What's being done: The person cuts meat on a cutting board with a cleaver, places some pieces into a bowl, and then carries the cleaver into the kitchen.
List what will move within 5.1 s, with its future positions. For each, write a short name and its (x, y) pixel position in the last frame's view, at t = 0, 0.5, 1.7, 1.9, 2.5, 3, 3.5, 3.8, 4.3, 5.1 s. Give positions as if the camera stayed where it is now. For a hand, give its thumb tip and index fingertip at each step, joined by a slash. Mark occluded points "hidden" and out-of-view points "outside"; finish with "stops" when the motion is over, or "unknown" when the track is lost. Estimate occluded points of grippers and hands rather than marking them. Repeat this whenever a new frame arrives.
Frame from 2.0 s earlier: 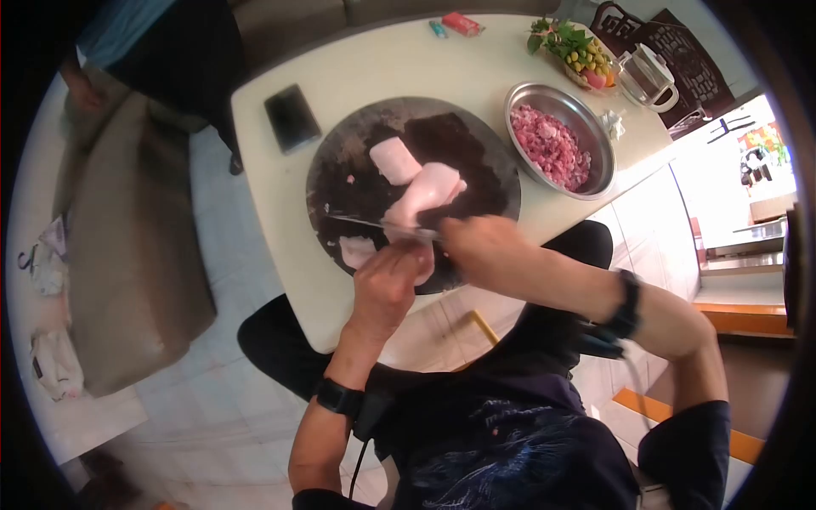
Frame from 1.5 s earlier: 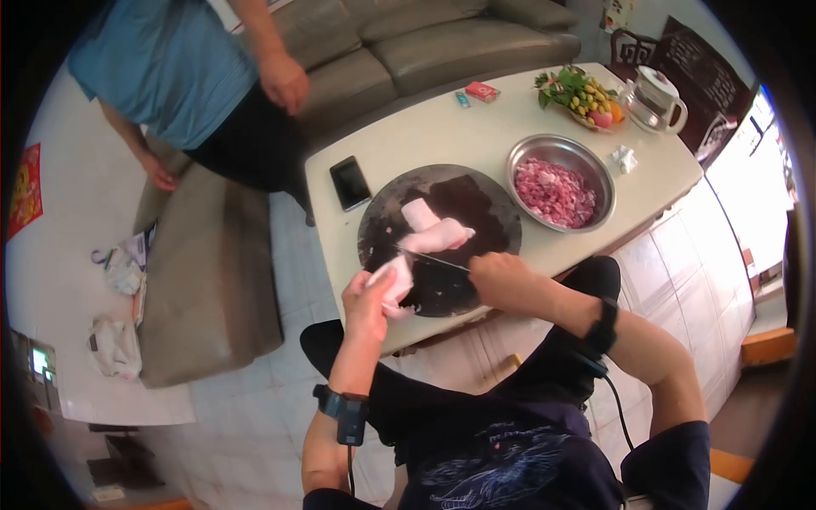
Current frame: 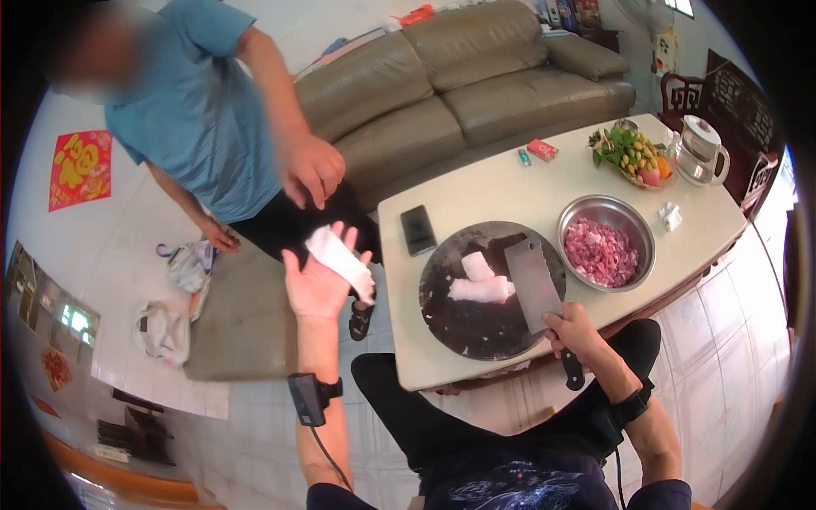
steel cleaver with black handle: (534, 287) (536, 284) (546, 277) (549, 276) (495, 311) (464, 298) (465, 295) (450, 287) stops
long piece of pork fat: (482, 291) (482, 291) (499, 284) (489, 301) (489, 311) (484, 304) (486, 303) (479, 297) (476, 294) (470, 290)
left hand: (284, 251)/(330, 223) (281, 229)/(326, 210) (486, 294)/(488, 277) (481, 289)/(489, 294) (493, 332)/(489, 312) (482, 322)/(484, 299) (485, 323)/(483, 306) (484, 321)/(480, 308) stops
right hand: (544, 316)/(549, 326) (547, 317)/(553, 329) (561, 315)/(564, 320) (565, 314)/(566, 320) (542, 341)/(542, 333) (510, 325)/(508, 315) (511, 324)/(510, 313) (489, 314)/(487, 300) stops

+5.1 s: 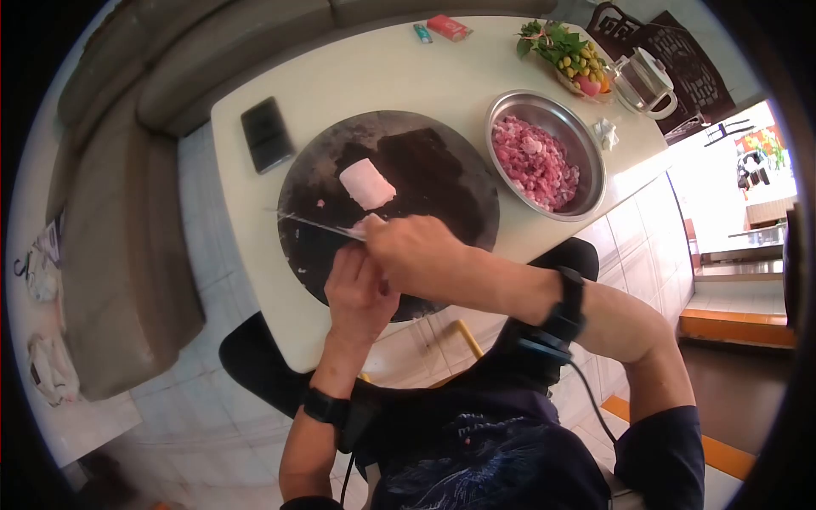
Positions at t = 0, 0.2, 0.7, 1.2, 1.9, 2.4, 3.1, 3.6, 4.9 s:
steel cleaver with black handle: (324, 226) (365, 244) (395, 254) (381, 252) (409, 248) (377, 238) (408, 258) (372, 253) (358, 247)
long piece of pork fat: (369, 229) (393, 248) (387, 251) (333, 280) (391, 271) (391, 259) (395, 259) (389, 257) (388, 259)
left hand: (386, 267)/(384, 260) (386, 270)/(383, 266) (384, 273)/(382, 266) (350, 276)/(338, 286) (406, 291)/(381, 276) (391, 273)/(382, 258) (391, 272)/(384, 259) (387, 275)/(384, 260) (392, 279)/(388, 267)
right hand: (399, 266)/(394, 242) (445, 280)/(439, 263) (466, 290)/(463, 275) (450, 282)/(452, 263) (474, 283)/(493, 274) (449, 274)/(452, 259) (483, 293)/(475, 270) (444, 285)/(442, 268) (438, 277)/(432, 261)

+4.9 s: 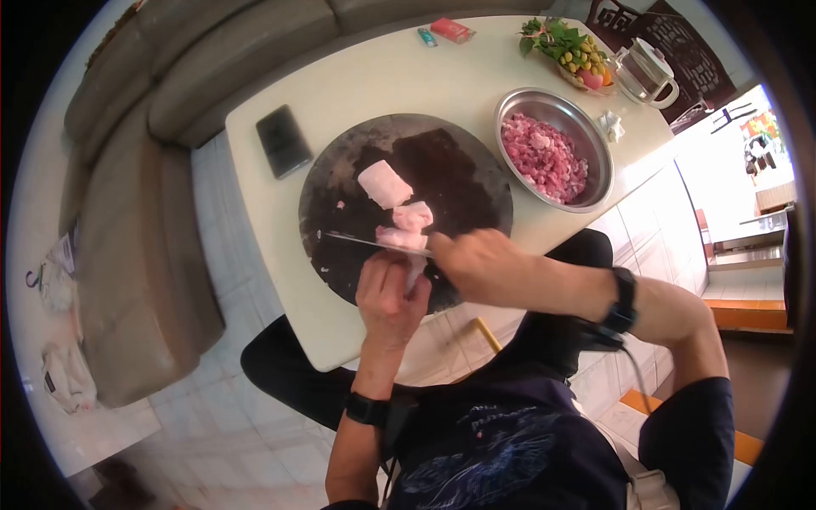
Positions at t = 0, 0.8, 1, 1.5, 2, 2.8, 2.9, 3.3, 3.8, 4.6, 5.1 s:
steel cleaver with black handle: (379, 244) (428, 194) (443, 187) (437, 254) (436, 251) (367, 242) (402, 256) (368, 249) (377, 245) (360, 240) (412, 225)
long piece of pork fat: (408, 255) (420, 281) (433, 254) (432, 249) (425, 243) (399, 243) (404, 246) (396, 244) (382, 254) (408, 287) (397, 256)
rounded chunk of pork fat: (412, 215) (439, 188) (437, 201) stops
small slice of pork fat: hidden hidden hidden hidden hidden hidden hidden hidden (379, 228) (385, 231) (412, 216)
left hand: (413, 274)/(408, 262) (421, 283)/(412, 279) (446, 268)/(430, 242) (434, 273)/(427, 256) (422, 265)/(417, 250) (400, 269)/(400, 256) (401, 269)/(400, 258) (394, 263)/(392, 251) (382, 263)/(379, 252) (405, 301)/(401, 298) (403, 273)/(376, 248)
right hand: (456, 270)/(450, 254) (478, 240)/(489, 223) (495, 233)/(513, 224) (520, 286)/(517, 272) (506, 281)/(507, 268) (442, 270)/(437, 252) (484, 286)/(478, 269) (448, 280)/(430, 254) (455, 272)/(444, 253) (426, 263)/(422, 247) (477, 267)/(493, 260)

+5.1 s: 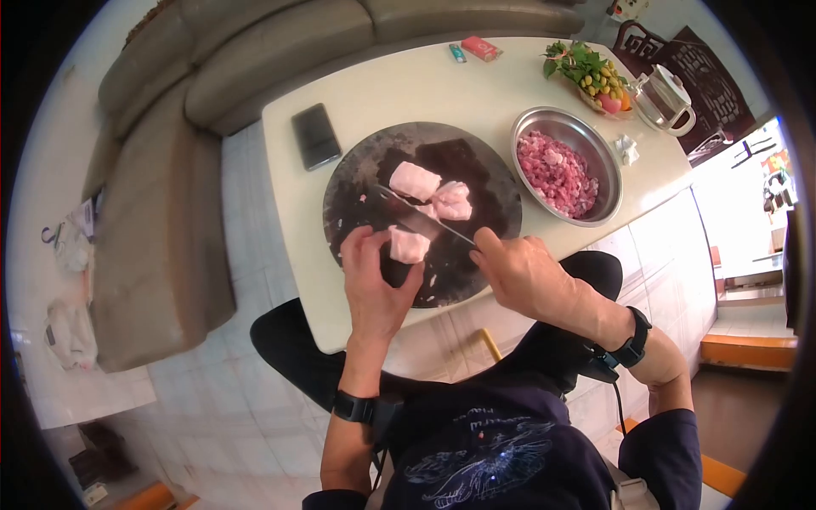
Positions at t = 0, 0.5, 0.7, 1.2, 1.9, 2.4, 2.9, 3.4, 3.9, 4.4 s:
steel cleaver with black handle: (425, 217) (423, 234) (383, 218) (370, 215) (402, 242) (407, 200) (412, 229) (361, 211) (378, 211) (480, 159)
left hand: (413, 263)/(390, 236) (411, 258)/(407, 244) (408, 258)/(405, 243) (403, 256)/(401, 243) (399, 255)/(395, 249) (390, 284)/(379, 278) (400, 242)/(394, 235) (401, 246)/(398, 242) (401, 249)/(391, 246) (265, 231)/(265, 222)
right hand: (480, 261)/(495, 256) (481, 264)/(490, 256) (439, 248)/(445, 235) (429, 253)/(423, 233) (476, 273)/(462, 245) (450, 228)/(450, 209) (461, 265)/(473, 257) (421, 246)/(419, 232) (433, 254)/(430, 234) (510, 202)/(505, 204)

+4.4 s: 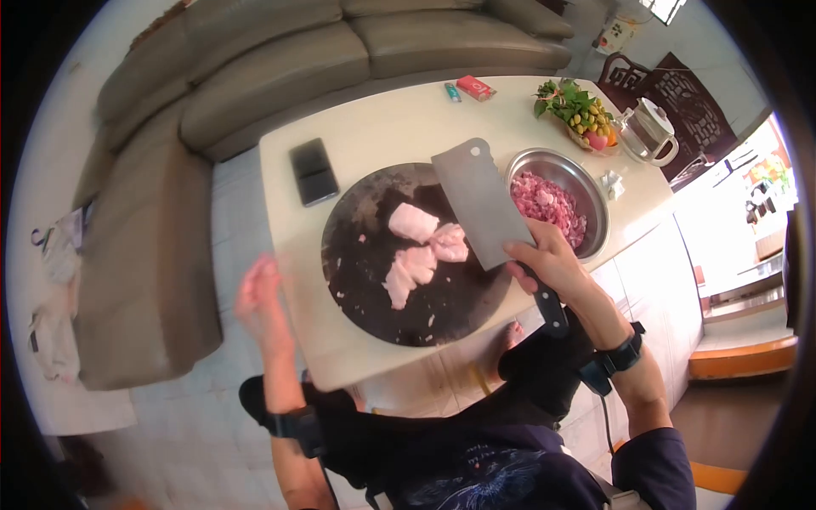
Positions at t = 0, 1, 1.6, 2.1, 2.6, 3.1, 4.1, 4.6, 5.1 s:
steel cleaver with black handle: (482, 204) (368, 210) (441, 170) (411, 130) (59, 297) (45, 359) hidden hidden hidden
long piece of pork fat: (400, 283) (400, 283) (395, 262) (372, 255) hidden hidden hidden hidden hidden
left hand: (266, 267)/(265, 258) (309, 235)/(302, 215) (395, 278)/(395, 262) (349, 267)/(347, 261) (94, 410)/(100, 403) unknown
right hand: (509, 245)/(504, 246) (422, 222)/(405, 185) (489, 192)/(489, 164) (462, 135)/(462, 145) (41, 308)/(55, 332) (44, 367)/(46, 368) unknown

